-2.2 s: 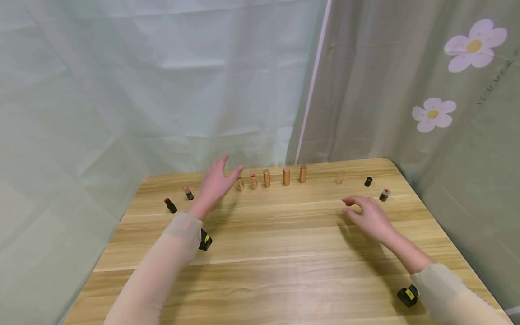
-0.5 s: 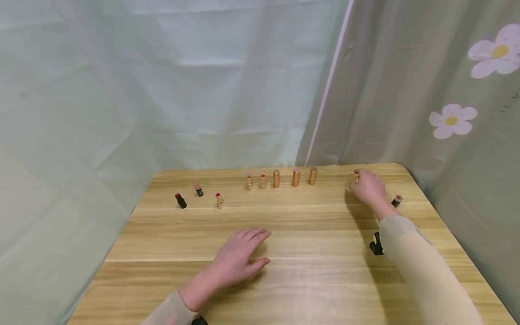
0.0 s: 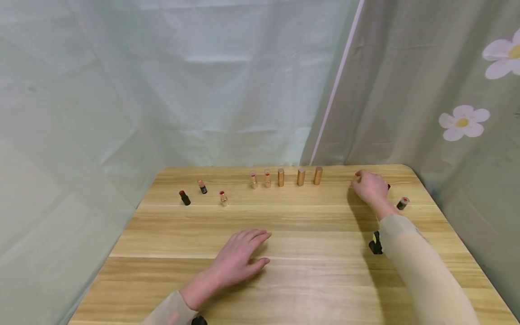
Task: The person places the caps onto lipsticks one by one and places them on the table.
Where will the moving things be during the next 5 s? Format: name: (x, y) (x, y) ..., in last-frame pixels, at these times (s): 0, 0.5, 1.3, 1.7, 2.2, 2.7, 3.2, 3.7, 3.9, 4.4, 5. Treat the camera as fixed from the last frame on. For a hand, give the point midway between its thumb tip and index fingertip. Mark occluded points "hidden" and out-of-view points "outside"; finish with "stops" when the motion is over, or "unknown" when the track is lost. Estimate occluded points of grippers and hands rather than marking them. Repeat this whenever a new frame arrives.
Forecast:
clear lipstick cap: (353, 184) (351, 185) (340, 211) (338, 213) (336, 213) (336, 213) (336, 213) (331, 214) (326, 213) (313, 217) (306, 221)
gold lipstick with red tip: (223, 198) (223, 198) (223, 198) (223, 198) (223, 198) (224, 197) (234, 199) (259, 208) (269, 212) (289, 221) (294, 222)
left hand: (261, 247) (257, 243) (227, 218) (209, 201) (215, 199) (215, 200) (226, 203) (247, 212) (257, 217) (276, 225) (282, 223)
right hand: (348, 177) (342, 182) (335, 208) (334, 212) (333, 212) (332, 212) (331, 211) (327, 212) (321, 212) (307, 215) (300, 219)

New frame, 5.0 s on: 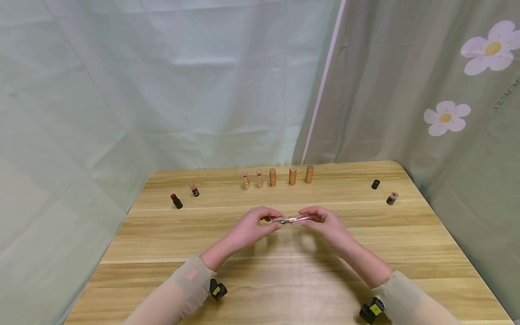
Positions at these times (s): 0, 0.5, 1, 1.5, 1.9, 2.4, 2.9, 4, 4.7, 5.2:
clear lipstick cap: (297, 219) (295, 221) (294, 222) (288, 221) (265, 210) (237, 193) (230, 184) stops
gold lipstick with red tip: (284, 220) (285, 221) (285, 223) (283, 227) (264, 216) (237, 197) (231, 188) stops
left hand: (273, 222) (275, 223) (275, 226) (276, 230) (257, 219) (230, 201) (222, 189) (224, 187) (216, 177) (223, 186)
right hand: (292, 218) (288, 221) (287, 222) (281, 219) (295, 214) (321, 208) (328, 212) (330, 213) (343, 201) (361, 194)

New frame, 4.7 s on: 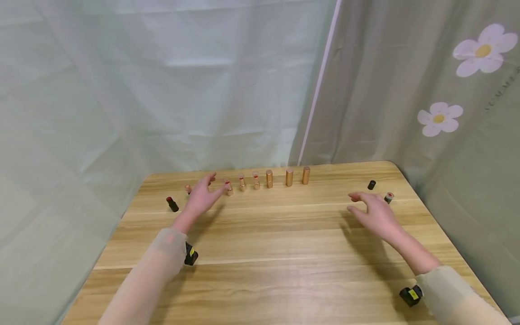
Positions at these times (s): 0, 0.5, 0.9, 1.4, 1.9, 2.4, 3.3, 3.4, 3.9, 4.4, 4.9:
black cap with pinkish clear top: (388, 198) (388, 198) (388, 198) (388, 198) (388, 197) (385, 195) (342, 203) stops
left hand: (212, 179) (220, 188) (242, 210) (266, 234) (281, 249) (280, 249) (267, 242) (261, 237) (165, 192) (159, 204) (160, 205)
right hand: (340, 201) (358, 194) (381, 193) (386, 194) (379, 194) (377, 193) (337, 202) stops

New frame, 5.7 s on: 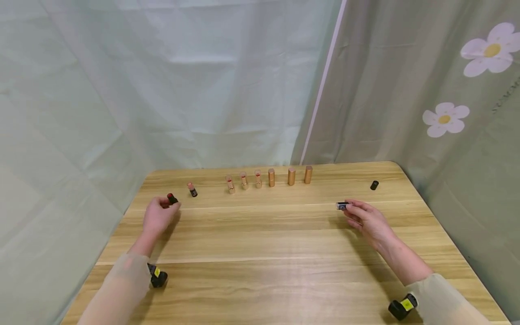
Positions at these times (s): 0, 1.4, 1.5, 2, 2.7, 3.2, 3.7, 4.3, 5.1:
black cap with pinkish clear top: (343, 206) (340, 207) (340, 207) (337, 208) (308, 212) (299, 214) (294, 215) (297, 214) (323, 188)
black lipstick with red tip: (172, 200) (253, 216) (255, 215) (262, 214) (283, 213) (283, 214) (283, 215) (284, 216) (317, 194)
left hand: (164, 202) (244, 220) (247, 220) (252, 215) (273, 215) (275, 216) (276, 217) (279, 218) (283, 231)
right hand: (338, 204) (335, 204) (335, 204) (331, 206) (303, 210) (293, 212) (289, 214) (290, 213) (316, 188)

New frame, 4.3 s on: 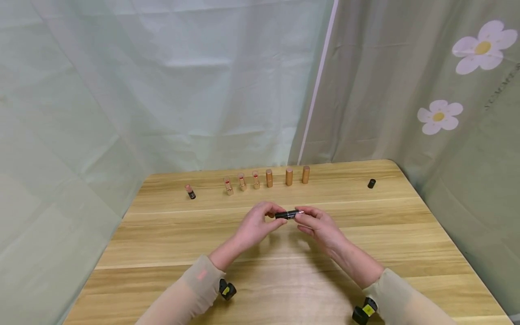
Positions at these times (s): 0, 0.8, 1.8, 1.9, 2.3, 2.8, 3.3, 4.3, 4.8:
black cap with pinkish clear top: (294, 214) (320, 188) (320, 173) stops
black lipstick with red tip: (282, 216) (315, 193) (318, 180) stops
short black lipstick cap: (371, 183) (371, 183) (371, 183) (371, 183) (371, 183) (371, 184) (370, 184) (357, 184) (338, 198)
left hand: (277, 218) (281, 231) (276, 249) (276, 249) (278, 247) (288, 235) (298, 234) (291, 235) (285, 234)
right hand: (287, 212) (314, 187) (312, 171) (312, 172) (322, 172) (362, 174) (368, 181) (351, 182) (334, 198)

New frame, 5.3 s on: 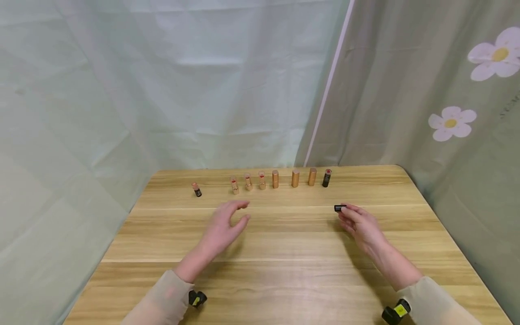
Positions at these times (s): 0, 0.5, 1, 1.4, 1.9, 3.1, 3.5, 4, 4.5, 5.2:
short black lipstick cap: (340, 208) (339, 208) (338, 209) (338, 211) (337, 210) (339, 210) (336, 209) (326, 207) (308, 209) (301, 211)
black lipstick with pink tip: (197, 190) (197, 190) (197, 190) (195, 189) (193, 188) (227, 204) (247, 210) (265, 210) (287, 211) (288, 212)
left hand: (240, 210) (182, 189) (182, 189) (187, 190) (184, 190) (219, 210) (238, 212) (254, 212) (277, 213) (279, 214)
right hand: (334, 207) (333, 208) (332, 209) (332, 210) (331, 209) (333, 208) (330, 208) (320, 206) (301, 208) (294, 211)

